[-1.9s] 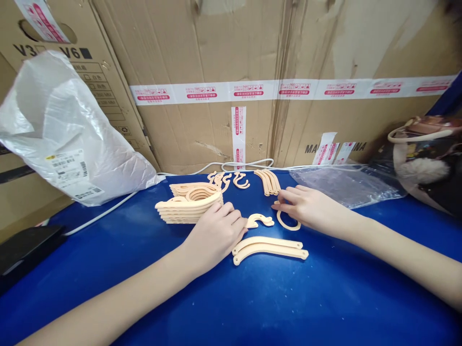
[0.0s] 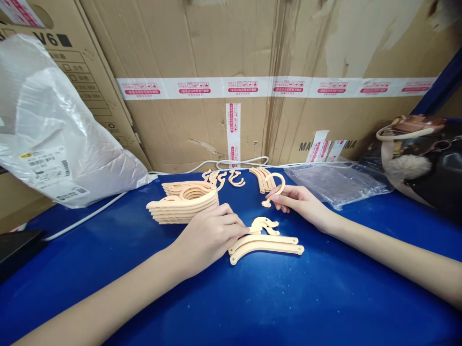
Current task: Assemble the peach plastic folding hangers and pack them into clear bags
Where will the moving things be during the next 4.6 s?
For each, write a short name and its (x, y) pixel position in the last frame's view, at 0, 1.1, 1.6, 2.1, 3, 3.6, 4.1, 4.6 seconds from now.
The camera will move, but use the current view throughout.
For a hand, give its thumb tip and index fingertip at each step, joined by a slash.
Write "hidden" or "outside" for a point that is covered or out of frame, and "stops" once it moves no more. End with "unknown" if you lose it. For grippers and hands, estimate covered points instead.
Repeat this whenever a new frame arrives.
peach plastic hanger hook: (279, 185) (281, 182) (280, 184) (277, 193) (274, 197) (273, 202) (272, 204) (270, 205)
peach curved hanger arm: (266, 246) (266, 246) (266, 246) (266, 246) (272, 252) (234, 235) (209, 244) (211, 238)
small peach hooked hanger end piece: (263, 228) (254, 216) (255, 213) stops
small peach hooked hanger end piece: (256, 224) (249, 218) (251, 216) (252, 214) (242, 217) stops
left hand: (245, 233)/(252, 235) (238, 225)/(248, 222) (234, 225)/(249, 219) (249, 235)/(252, 233) (254, 249)/(244, 251) (240, 233)/(241, 255) (236, 243)/(235, 254) (241, 235)/(240, 244)
right hand: (269, 198)/(267, 201) (273, 195)/(274, 201) (272, 196)/(271, 202) (271, 211)/(266, 214) (270, 211)/(264, 217) (268, 214)/(262, 221) (266, 219)/(260, 223) (266, 219)/(259, 223)

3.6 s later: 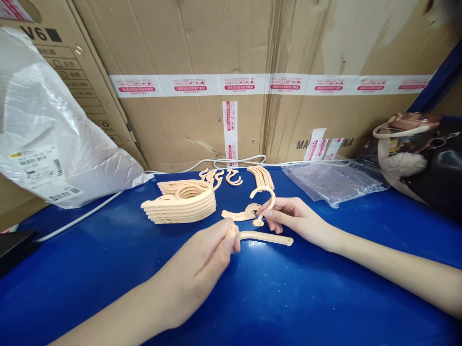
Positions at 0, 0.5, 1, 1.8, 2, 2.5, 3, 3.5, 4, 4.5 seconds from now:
peach curved hanger arm: (230, 234) (204, 243) (207, 236) (210, 233) (212, 233) (220, 232) (226, 231) stops
left hand: (235, 231)/(237, 253) (232, 241)/(231, 253) (237, 234)/(235, 242) (241, 225)/(240, 222) (238, 232)/(241, 229) (244, 235)/(251, 233) (251, 237)/(262, 229) (247, 239)/(258, 227) (244, 236)/(253, 230) (244, 240)/(257, 224)
right hand: (264, 212)/(258, 219) (262, 218)/(256, 221) (262, 217)/(255, 221) (265, 213)/(258, 198) (264, 214)/(257, 199) (265, 212)/(257, 199) (265, 214)/(260, 202) (267, 215)/(269, 208) (266, 214)/(258, 186) (266, 215)/(257, 188)

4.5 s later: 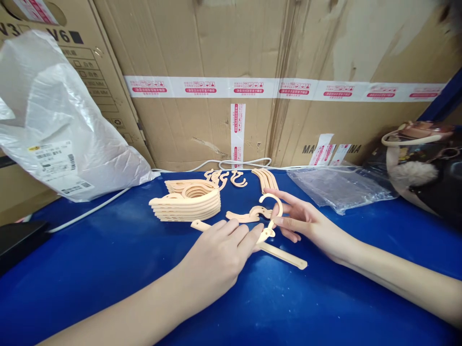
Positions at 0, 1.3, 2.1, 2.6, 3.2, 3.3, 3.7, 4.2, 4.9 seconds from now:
peach plastic hanger hook: (276, 207) (252, 198) (250, 203) (258, 210) (250, 213) (252, 214) (253, 217) (257, 219) (261, 217)
peach curved hanger arm: (231, 234) (224, 240) (219, 252) (222, 263) (220, 263) (222, 262) (222, 262) (227, 260) (211, 249)
peach curved hanger arm: (274, 251) (274, 234) (280, 235) (279, 239) (278, 249) (278, 250) (278, 251) (276, 249) (277, 235)
left hand: (250, 242)/(262, 227) (255, 227)/(252, 232) (250, 219)/(256, 229) (259, 232)/(258, 237) (256, 233)/(251, 244) (257, 236)/(251, 248) (259, 239)/(254, 251) (259, 239)/(253, 252) (257, 250)/(245, 251)
right hand: (272, 218)/(263, 190) (271, 233)/(267, 239) (272, 240)/(268, 241) (271, 248)/(263, 239) (269, 253)/(260, 248) (268, 255)/(264, 252) (267, 256)/(269, 260) (269, 254)/(273, 263) (274, 242)/(267, 235)

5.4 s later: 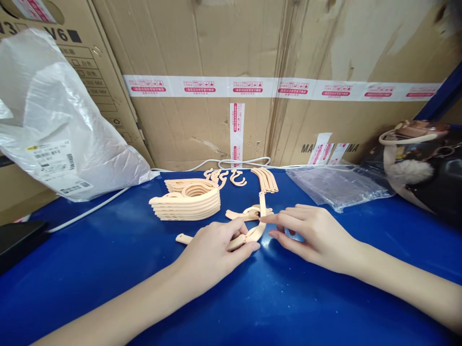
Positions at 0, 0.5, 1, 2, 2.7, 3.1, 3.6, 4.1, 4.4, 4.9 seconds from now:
peach plastic hanger hook: (256, 213) (270, 209) (278, 207) (278, 210) (282, 206) (283, 207) (284, 207) (281, 208) stops
peach curved hanger arm: (219, 243) (262, 260) (275, 241) (282, 237) (279, 236) (280, 235) (279, 238) (279, 241) stops
peach curved hanger arm: (263, 211) (274, 198) (273, 196) (273, 205) (280, 197) (284, 200) (282, 199) (281, 201) stops
small peach hooked hanger end piece: (254, 210) (254, 210) (254, 210) (246, 222) (246, 221) (243, 219) (250, 227) (249, 237) (250, 241) (249, 242)
left hand: (257, 244)/(244, 247) (263, 269)/(268, 259) (253, 243)/(257, 236) (244, 237)/(237, 236) (234, 233)/(247, 223) (244, 223)/(243, 218) (250, 233)/(249, 241) (256, 244)/(252, 233) (255, 244)/(252, 234) (254, 244)/(245, 240)
right hand: (272, 232)/(260, 223) (277, 215)/(276, 219) (290, 204)/(283, 208) (280, 206)/(274, 207) (271, 242)/(276, 241) (273, 244)/(273, 238) (273, 244)/(264, 234) (272, 246)/(263, 238) (272, 249)/(263, 240) (271, 247)/(262, 242)

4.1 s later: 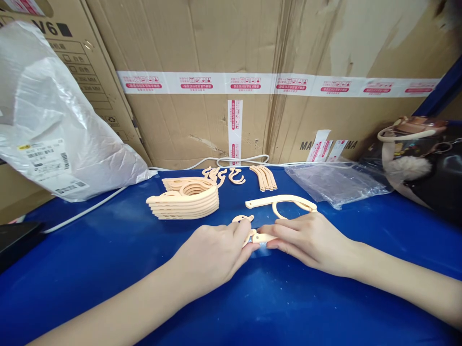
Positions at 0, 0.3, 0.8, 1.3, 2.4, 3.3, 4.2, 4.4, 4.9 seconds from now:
peach plastic hanger hook: (280, 206) (279, 206) (278, 208) (277, 210) (272, 203) (266, 206) (272, 193) (271, 194) (262, 223)
peach curved hanger arm: (278, 238) (278, 240) (276, 239) (276, 241) (275, 239) (278, 253) (270, 243) stops
peach curved hanger arm: (279, 199) (279, 199) (278, 201) (276, 204) (272, 195) (266, 197) (269, 181) (269, 182) (265, 212)
small peach hooked hanger end piece: (248, 235) (248, 239) (247, 240) (246, 244) (245, 245) hidden (263, 229) (272, 232) (253, 228)
small peach hooked hanger end piece: (240, 220) (239, 220) (239, 221) (238, 221) (237, 221) (228, 219) (240, 220) (240, 220) hidden
left hand: (254, 242)/(250, 232) (253, 242)/(251, 232) (252, 242)/(243, 238) (255, 244)/(240, 248) (255, 247)/(248, 249) (247, 266)/(247, 271) (257, 256)/(259, 247) (252, 251)/(262, 248) (248, 237)/(256, 238)
right hand: (271, 244)/(261, 236) (271, 247)/(261, 237) (269, 245)/(260, 240) (269, 248)/(258, 243) (271, 245)/(262, 235) (277, 208)/(273, 214) (279, 201)/(274, 198) (280, 201)/(275, 201) (276, 220)/(266, 226)

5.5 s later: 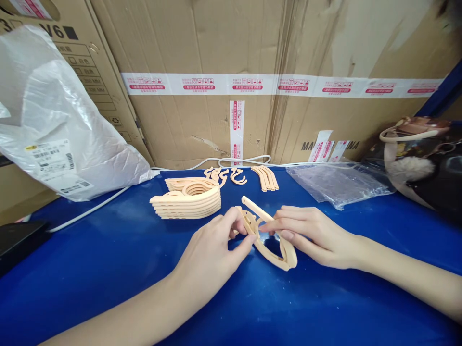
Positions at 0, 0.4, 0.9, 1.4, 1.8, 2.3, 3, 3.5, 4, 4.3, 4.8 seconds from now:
peach plastic hanger hook: (264, 231) (255, 240) (264, 267) (252, 239) hidden hidden hidden hidden hidden hidden hidden
peach curved hanger arm: (269, 255) (244, 237) (265, 246) (251, 218) (253, 213) (246, 213) (242, 212) stops
peach curved hanger arm: (264, 215) (268, 249) (270, 282) (261, 255) (262, 253) (259, 241) (255, 232) stops
small peach hooked hanger end piece: (250, 227) (255, 225) (272, 255) (257, 224) (258, 217) (254, 215) stops
small peach hooked hanger end piece: hidden hidden (248, 221) (314, 188) (290, 204) (280, 214) (281, 220) (279, 221) (278, 222) (278, 223) (285, 225)
left hand: (251, 236)/(242, 236) (247, 237)/(237, 233) (256, 250)/(255, 257) (245, 223)/(243, 228) (263, 251)/(263, 248) (262, 246)/(258, 247) (256, 236)/(256, 238) (254, 237)/(255, 237) (254, 236)/(252, 243) stops
right hand: (282, 234)/(260, 234) (280, 220)/(271, 212) (257, 220)/(253, 219) (307, 160)/(301, 164) (279, 210)/(271, 205) (278, 213)/(285, 226) (273, 227)/(283, 236) (272, 227)/(283, 235) (272, 228)/(283, 232) (273, 229)/(283, 230) (272, 227)/(273, 230)

